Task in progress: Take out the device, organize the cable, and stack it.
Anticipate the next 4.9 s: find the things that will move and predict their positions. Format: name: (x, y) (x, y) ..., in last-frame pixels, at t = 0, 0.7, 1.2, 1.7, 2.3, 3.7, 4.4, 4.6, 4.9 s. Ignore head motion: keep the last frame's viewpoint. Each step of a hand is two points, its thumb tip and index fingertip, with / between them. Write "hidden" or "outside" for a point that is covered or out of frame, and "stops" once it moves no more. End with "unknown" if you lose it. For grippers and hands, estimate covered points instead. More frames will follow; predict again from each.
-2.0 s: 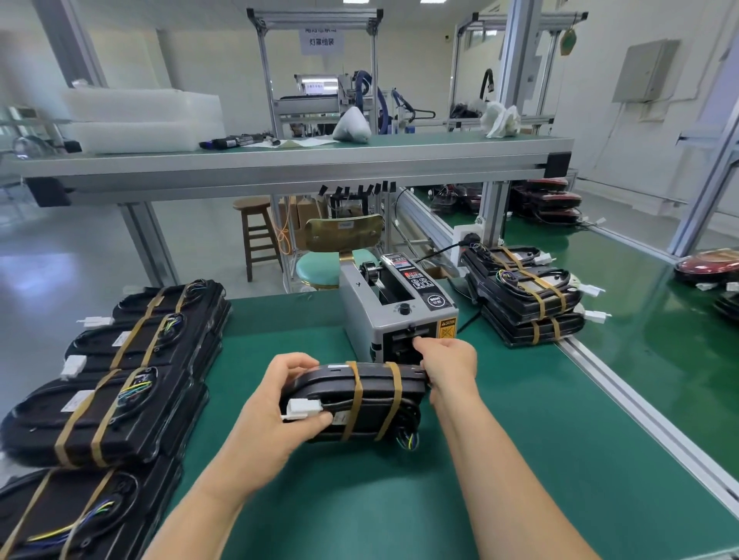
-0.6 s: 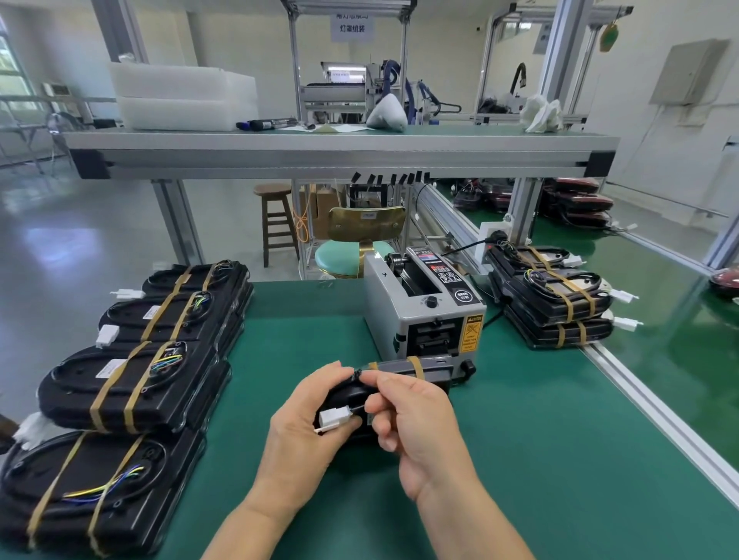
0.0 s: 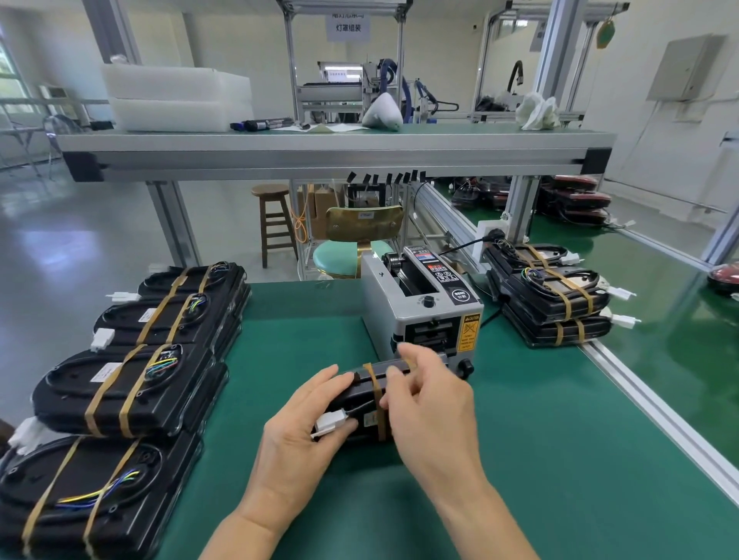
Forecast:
black banded lamp unit with cable: (369, 402) (389, 395) stops
left hand: (351, 427)/(349, 370) (385, 421)/(371, 359) (419, 371)/(407, 336) (416, 371)/(404, 340) (419, 374)/(420, 341) (425, 381)/(428, 341) (421, 379)/(434, 352) (421, 380)/(433, 353) (425, 379)/(426, 325)
right hand: (393, 367)/(389, 348) (430, 361)/(430, 336) (444, 349)/(444, 340) (440, 336)/(443, 342) (443, 339)/(451, 344) (447, 362)/(438, 359) (450, 363)/(439, 360) (462, 366)/(451, 362) (459, 362)/(447, 356)

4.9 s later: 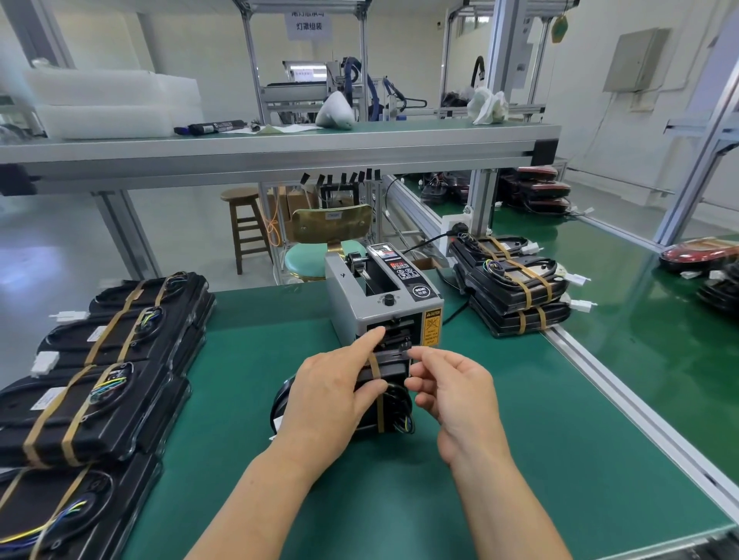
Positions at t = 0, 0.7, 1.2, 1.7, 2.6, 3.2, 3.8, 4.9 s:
black banded lamp unit with cable: (353, 395) (354, 395) (357, 395) (350, 397) (304, 367) (89, 459) (100, 488) (83, 500)
left hand: (385, 378)/(383, 323) (383, 378)/(391, 348) (384, 381)/(391, 352) (354, 398)/(338, 338) (229, 370)/(196, 355) outside outside outside
right hand: (419, 358)/(406, 354) (409, 362)/(395, 359) (393, 340)/(405, 339) (409, 334)/(392, 363) (300, 412)/(325, 358) outside/(121, 407) outside/(101, 432) outside/(87, 426)

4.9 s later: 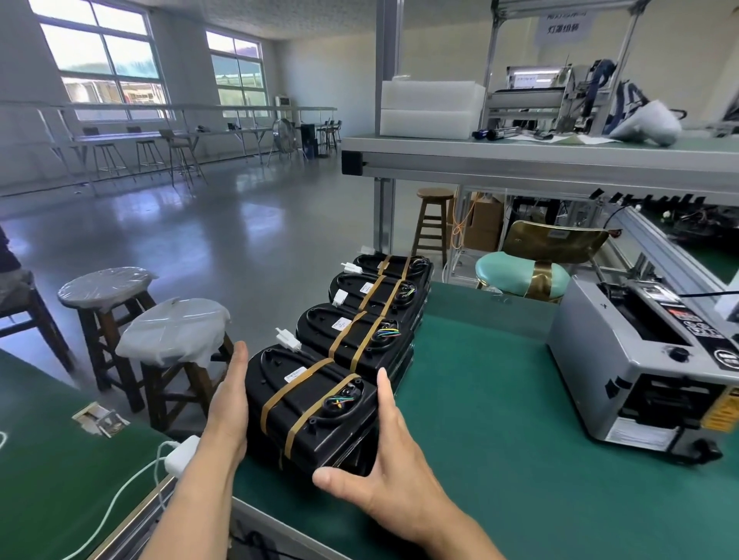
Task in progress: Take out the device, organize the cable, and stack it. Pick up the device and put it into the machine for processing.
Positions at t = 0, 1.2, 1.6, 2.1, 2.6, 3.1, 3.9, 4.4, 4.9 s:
left hand: (246, 342)/(281, 355) (260, 349)/(287, 347) (253, 340)/(291, 353) (253, 323)/(274, 317) (365, 316)/(371, 328) (407, 342)/(400, 356) (667, 495)/(674, 485) outside outside
right hand: (312, 481)/(385, 363) (330, 475)/(386, 371) (326, 478)/(387, 378) (323, 494)/(398, 384) (384, 469)/(436, 381) (430, 450)/(462, 386) (674, 481)/(649, 449) outside outside

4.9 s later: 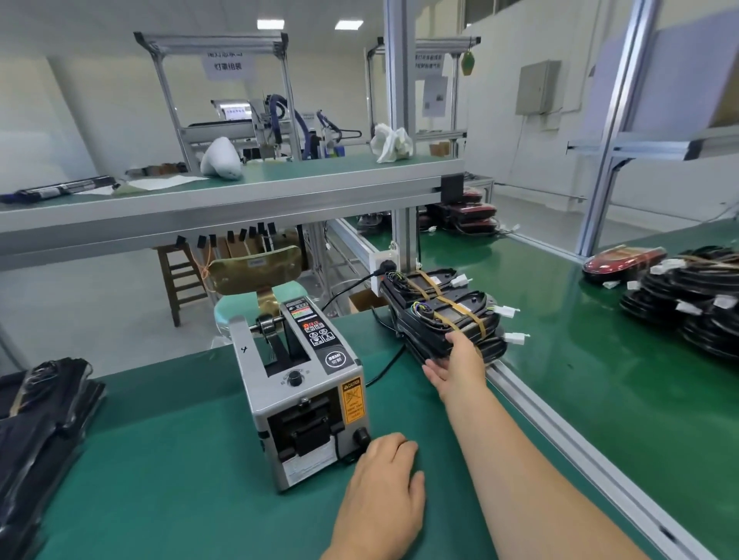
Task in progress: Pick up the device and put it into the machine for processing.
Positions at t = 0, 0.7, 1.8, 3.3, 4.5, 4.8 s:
black banded lamp unit with cable: (453, 322) (444, 324) (306, 481) (171, 557) outside outside
left hand: (423, 465)/(422, 432) (412, 478)/(412, 445) (347, 529)/(296, 484) (144, 446)/(150, 466) (157, 452)/(160, 471) (136, 467)/(138, 481)
right hand: (442, 335)/(444, 348) (436, 311)/(442, 331) (326, 494)/(285, 465) (255, 467)/(251, 444) (318, 417)/(315, 424) (199, 469)/(184, 468)

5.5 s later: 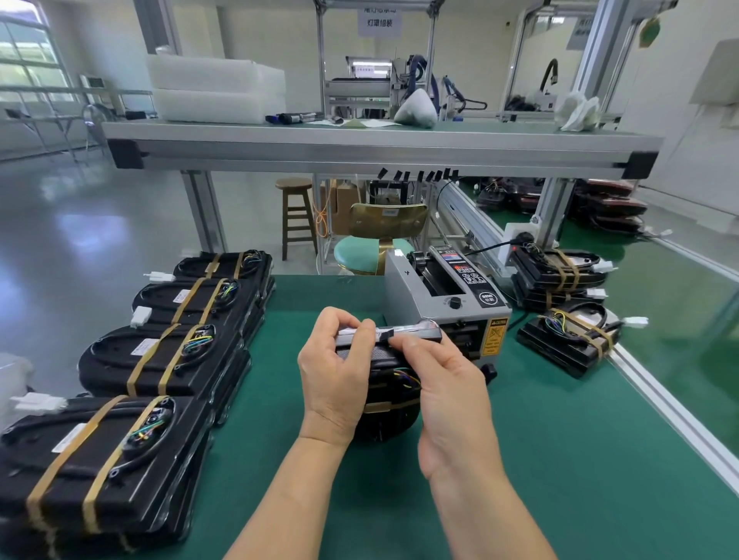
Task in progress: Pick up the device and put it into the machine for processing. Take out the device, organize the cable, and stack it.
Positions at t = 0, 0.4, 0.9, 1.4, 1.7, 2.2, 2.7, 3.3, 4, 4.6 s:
black banded lamp unit with cable: (385, 381) (383, 382) (380, 380) (379, 377) (383, 376) (382, 375) (381, 375) (382, 376) (368, 373) (409, 383)
left hand: (368, 322)/(363, 336) (365, 324)/(360, 336) (376, 322)/(355, 333) (369, 317)/(383, 323) (366, 314)/(386, 320) (362, 313)/(381, 320) (359, 315)/(379, 320) (361, 316)/(382, 321) (378, 363)/(361, 316) (424, 392)/(404, 329)
right hand: (394, 335)/(383, 340) (392, 335)/(382, 339) (406, 343)/(409, 336) (481, 345)/(480, 338) (464, 346)/(464, 337) (459, 343)/(463, 336) (465, 344)/(463, 345) (464, 335)/(457, 347) (469, 356)/(470, 360) (432, 339)/(427, 346)

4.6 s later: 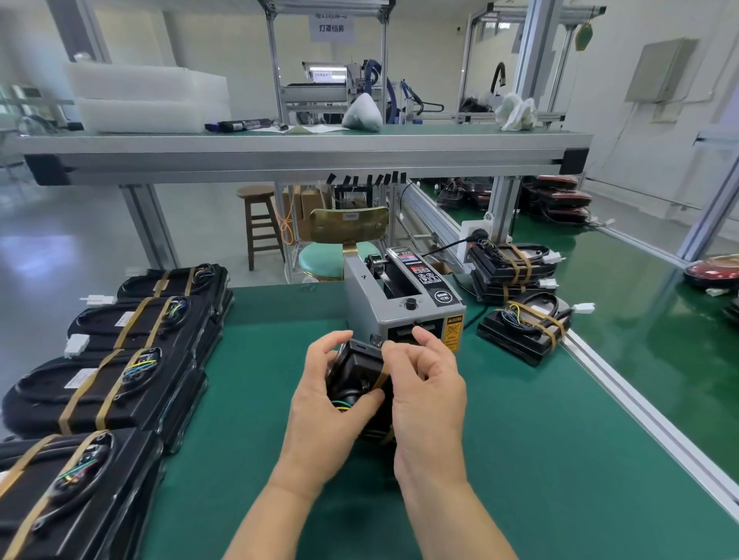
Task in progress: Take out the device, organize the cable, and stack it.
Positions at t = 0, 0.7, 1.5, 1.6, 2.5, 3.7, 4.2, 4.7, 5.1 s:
black banded lamp unit with cable: (364, 390) (367, 400) (374, 403) (377, 407) (359, 412) stops
left hand: (380, 397)/(356, 336) (384, 404)/(356, 343) (376, 408)/(356, 357) (365, 411)/(345, 362) (330, 416)/(331, 377) (360, 410)/(365, 372) (358, 412)/(371, 368) (358, 401)/(375, 374) (359, 405)/(378, 376)
right hand: (384, 343)/(379, 351) (382, 354)/(374, 370) (403, 346)/(395, 361) (422, 347)/(414, 354) (425, 337)/(422, 345) (391, 374)/(386, 371) (389, 376)/(384, 367) (399, 378)/(389, 370) (422, 389)/(414, 378)

